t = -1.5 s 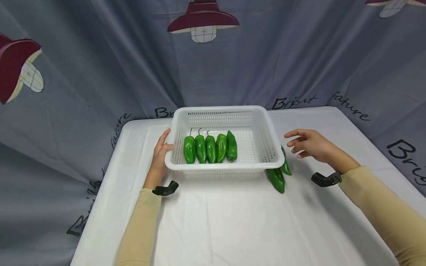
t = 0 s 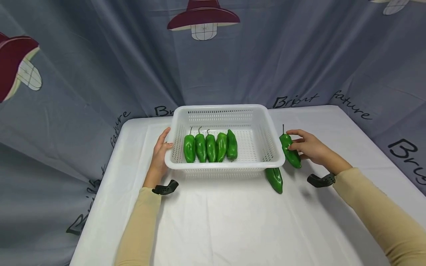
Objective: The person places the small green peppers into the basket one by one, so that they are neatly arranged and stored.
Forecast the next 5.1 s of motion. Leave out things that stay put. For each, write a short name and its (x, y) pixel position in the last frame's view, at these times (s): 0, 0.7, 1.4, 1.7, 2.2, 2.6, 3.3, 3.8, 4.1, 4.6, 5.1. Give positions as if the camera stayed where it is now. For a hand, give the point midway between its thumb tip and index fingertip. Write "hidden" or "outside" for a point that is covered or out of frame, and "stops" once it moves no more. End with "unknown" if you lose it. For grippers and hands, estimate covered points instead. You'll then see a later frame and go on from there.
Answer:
small green pepper: (290, 151) (289, 131) (254, 134) (245, 135) (242, 140) (242, 142) (243, 145) stops
right hand: (293, 140) (293, 116) (256, 122) (247, 124) (244, 131) (243, 134) (245, 135) (248, 126) (259, 116) (294, 120) (287, 153)

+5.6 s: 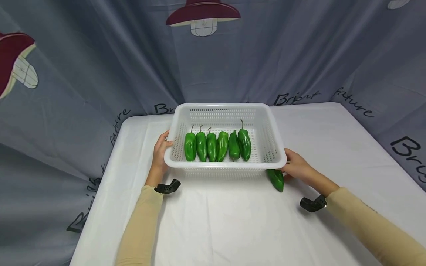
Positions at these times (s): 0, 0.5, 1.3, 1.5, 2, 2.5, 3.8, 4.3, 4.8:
small green pepper: (275, 178) (273, 178) (272, 178) (273, 178) (273, 176) (273, 176) (291, 125) (266, 123) (248, 126)
right hand: (280, 160) (281, 164) (276, 171) (276, 169) (278, 163) (275, 159) (299, 113) (273, 109) (253, 114)

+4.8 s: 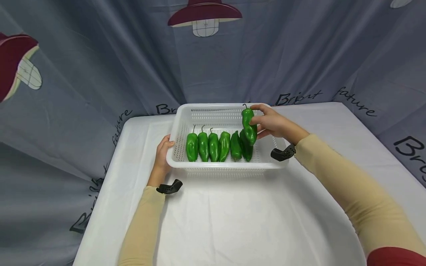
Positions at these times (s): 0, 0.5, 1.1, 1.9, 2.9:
small green pepper: (250, 126) (246, 133) (247, 136) (247, 140) (254, 143)
right hand: (255, 114) (250, 120) (251, 124) (251, 129) (255, 122)

